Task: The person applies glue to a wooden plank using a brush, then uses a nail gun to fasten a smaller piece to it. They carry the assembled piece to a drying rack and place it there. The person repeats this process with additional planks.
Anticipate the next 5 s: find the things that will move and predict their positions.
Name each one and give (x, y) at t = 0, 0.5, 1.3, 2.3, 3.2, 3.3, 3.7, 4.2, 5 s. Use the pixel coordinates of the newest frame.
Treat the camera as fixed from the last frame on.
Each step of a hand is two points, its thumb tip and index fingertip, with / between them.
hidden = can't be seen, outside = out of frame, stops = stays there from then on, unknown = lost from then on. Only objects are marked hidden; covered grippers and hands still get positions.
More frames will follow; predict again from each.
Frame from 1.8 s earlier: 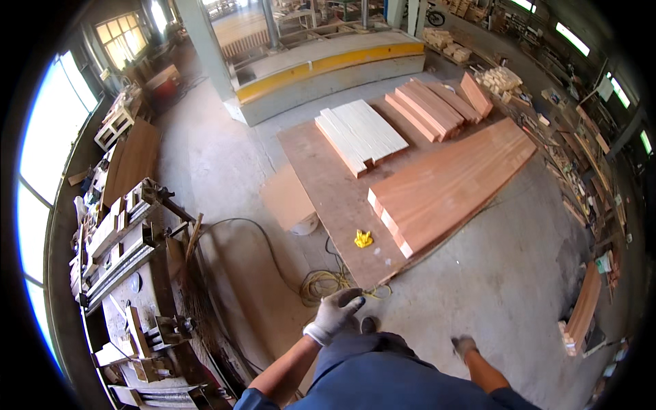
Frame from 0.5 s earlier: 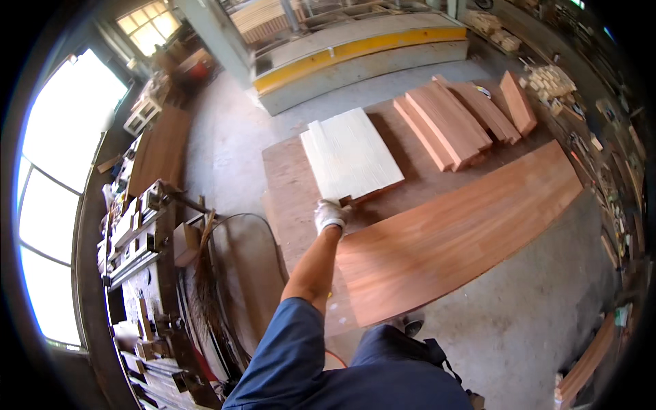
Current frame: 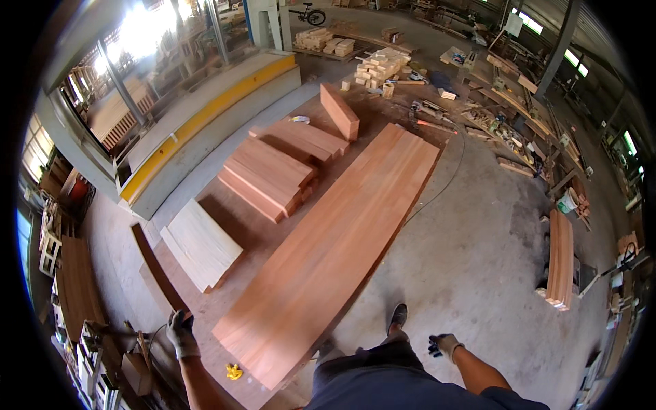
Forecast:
short wooden block: (158, 271) (398, 183) (458, 141) (438, 138) (429, 161) (428, 162) (426, 166) (427, 164) (433, 149)
long wooden plank: (364, 271) (364, 271) (372, 257) (369, 262) (369, 265) (367, 266) (362, 270) (366, 265) (378, 247)
left hand: (177, 312)/(177, 309) (388, 286)/(376, 271) (415, 211)/(405, 190) (405, 218)/(395, 198) (419, 201)/(407, 186) (419, 201)/(406, 187) (416, 204)/(402, 190) (420, 198)/(402, 179) (431, 174)/(419, 164)
right hand: (429, 337)/(428, 344) (428, 217)/(417, 222) (456, 164)/(451, 165) (439, 159)/(432, 164) (421, 177)/(416, 176) (421, 178)/(416, 178) (422, 187)/(413, 180) (441, 140)/(438, 132) (425, 125)/(419, 114)

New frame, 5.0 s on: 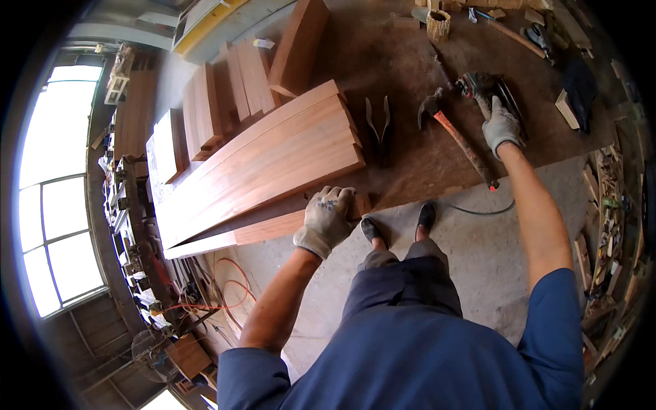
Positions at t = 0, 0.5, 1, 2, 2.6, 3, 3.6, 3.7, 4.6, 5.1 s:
short wooden block: (299, 221) (297, 222) (296, 222) (295, 224) (295, 224) (295, 224) (296, 224) (297, 221) (309, 211) (308, 217)
long wooden plank: (234, 239) (232, 239) (230, 240) (230, 239) (231, 239) (231, 238) (232, 239) (232, 239) (239, 233) (246, 230)
gray pneumatic nail gun: (489, 96) (495, 117) (421, 202) (405, 201) (406, 200) (405, 204) (415, 203) (420, 201) (274, 210) (233, 200)
left hand: (357, 217)/(353, 191) (357, 214)/(355, 192) (358, 217)/(355, 184) (361, 214)/(357, 188) (362, 214)/(357, 187) (361, 214)/(357, 187) (361, 213)/(358, 185) (362, 215)/(359, 182) (283, 218)/(287, 207) (288, 213)/(288, 201)
right hand: (489, 121)/(496, 96) (492, 169)/(494, 147) (429, 230)/(430, 215) (423, 223)/(418, 212) (424, 226)/(418, 212) (423, 225)/(418, 217) (430, 229)/(424, 212) (435, 224)/(429, 209) (297, 231)/(298, 205) (250, 221)/(251, 198)

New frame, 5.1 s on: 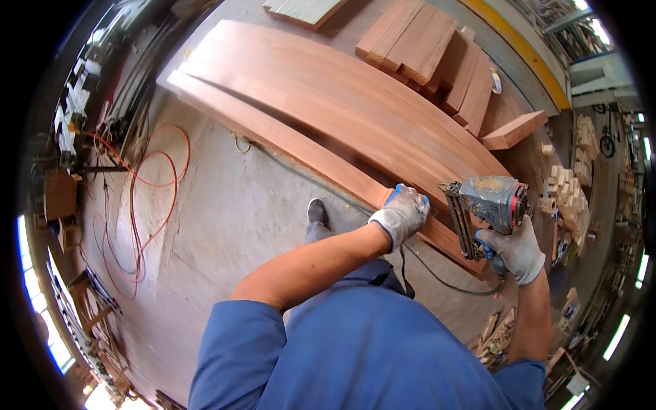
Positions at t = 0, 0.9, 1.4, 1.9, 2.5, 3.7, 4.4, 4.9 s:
long wooden plank: (333, 167) (314, 161) (316, 161) (311, 160) (310, 159) (307, 160) (345, 175) (336, 174)
gray pneumatic nail gun: (487, 208) (408, 164) (395, 161) (382, 163) (381, 164) (376, 170) (531, 254) (494, 250)
left hand: (419, 212)/(422, 200) (439, 208)/(445, 199) (439, 215)/(443, 203) (440, 220)/(438, 212) (443, 220)/(439, 216) (443, 218)/(438, 212) (398, 207)/(408, 200) (392, 208)/(405, 193)
right hand: (482, 235)/(485, 215) (420, 191)/(426, 184) (436, 188)/(420, 185) (408, 186)/(418, 180) (404, 187)/(419, 176) (400, 189)/(416, 173) (519, 267)/(519, 271) (483, 258)/(497, 257)

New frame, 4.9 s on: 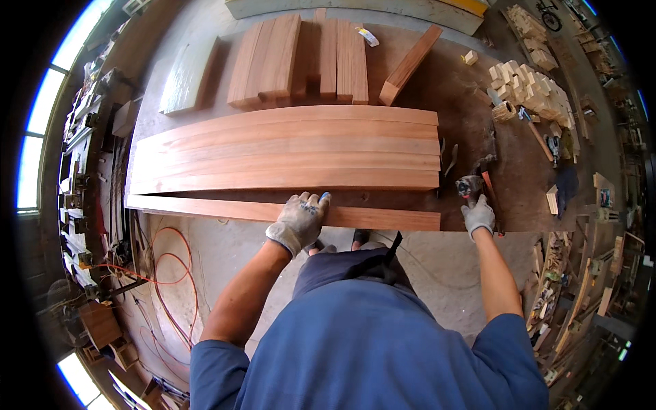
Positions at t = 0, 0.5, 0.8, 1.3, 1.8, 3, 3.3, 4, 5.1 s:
short wooden block: (375, 218) (366, 217) (362, 217) (363, 217) (366, 217) (366, 221) (367, 256) (348, 274) (217, 387)
long wooden plank: (266, 211) (261, 210) (257, 210) (257, 210) (246, 209) (248, 208) (268, 224) (272, 286) (266, 401)
left hand: (319, 216)/(326, 196) (306, 218)/(317, 189) (302, 216)/(313, 194) (306, 217)/(315, 195) (240, 217)/(267, 213) (244, 208)/(258, 215) (256, 220)/(258, 221) (231, 330)/(232, 314) outside
right hand: (465, 208)/(481, 198) (422, 231)/(425, 204) (425, 227)/(427, 213) (428, 230)/(430, 211) (471, 217)/(471, 222) (428, 236)/(427, 212) (428, 257)/(445, 233) (402, 229)/(413, 198) (196, 349)/(173, 345)

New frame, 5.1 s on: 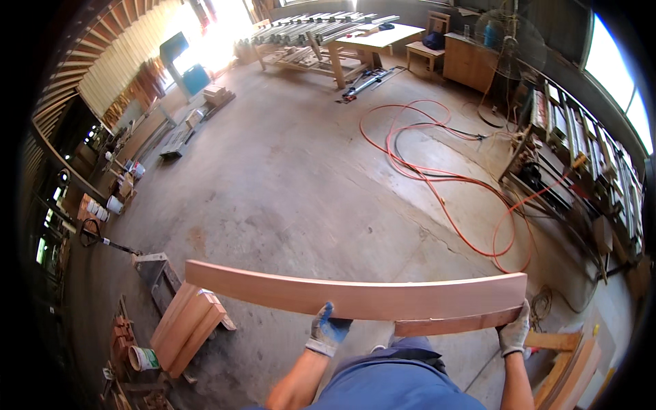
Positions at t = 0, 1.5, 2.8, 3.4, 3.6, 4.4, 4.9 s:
short wooden block: (459, 324) (323, 87) hidden (270, 32) (290, 30) (304, 45) (304, 44)
long wooden plank: (359, 300) (276, 121) (276, 14) (307, 44) (316, 45) (317, 60) (315, 59)
left hand: (328, 305)/(338, 293) (247, 115)/(250, 117) (269, 30)/(265, 29) (301, 27)/(306, 24) (311, 29)/(314, 29) (319, 46)/(325, 49) (297, 38)/(298, 39)
right hand: (496, 318)/(521, 298) (345, 84)/(353, 72) (303, 47)/(307, 47) (338, 26)/(339, 28) (343, 34)/(343, 39) (326, 44)/(332, 46) (320, 44)/(328, 46)

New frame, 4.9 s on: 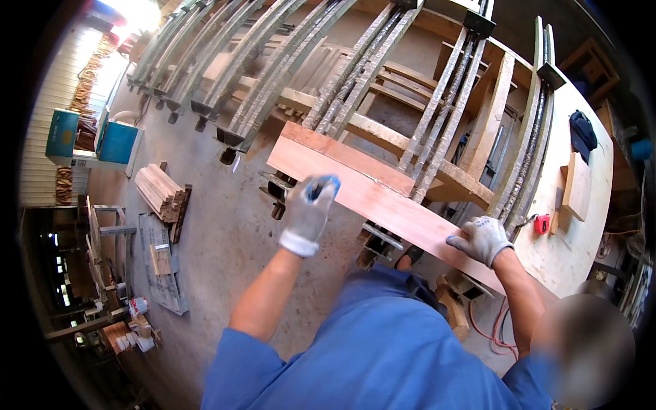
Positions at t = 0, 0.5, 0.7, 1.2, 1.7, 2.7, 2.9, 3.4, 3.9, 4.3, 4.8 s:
steel bar clamp: (434, 138) (441, 125) (437, 124) (430, 119) (418, 124) (417, 127) (415, 129) (418, 131) (416, 122) stops
left hand: (332, 186)/(333, 181) (389, 253)/(382, 243) (373, 249)/(368, 234) (373, 252)/(371, 238) (364, 246)/(353, 233) (359, 244)/(361, 234) (366, 250)/(360, 239) (369, 246)/(369, 238) (367, 254)/(359, 243) (304, 215)/(286, 203) (305, 210)/(295, 207)
right hand: (450, 240)/(468, 240) (421, 219)/(439, 224) (417, 218)/(437, 223) (412, 222)/(434, 226) (417, 222)/(436, 225) (419, 229)/(440, 231) stops

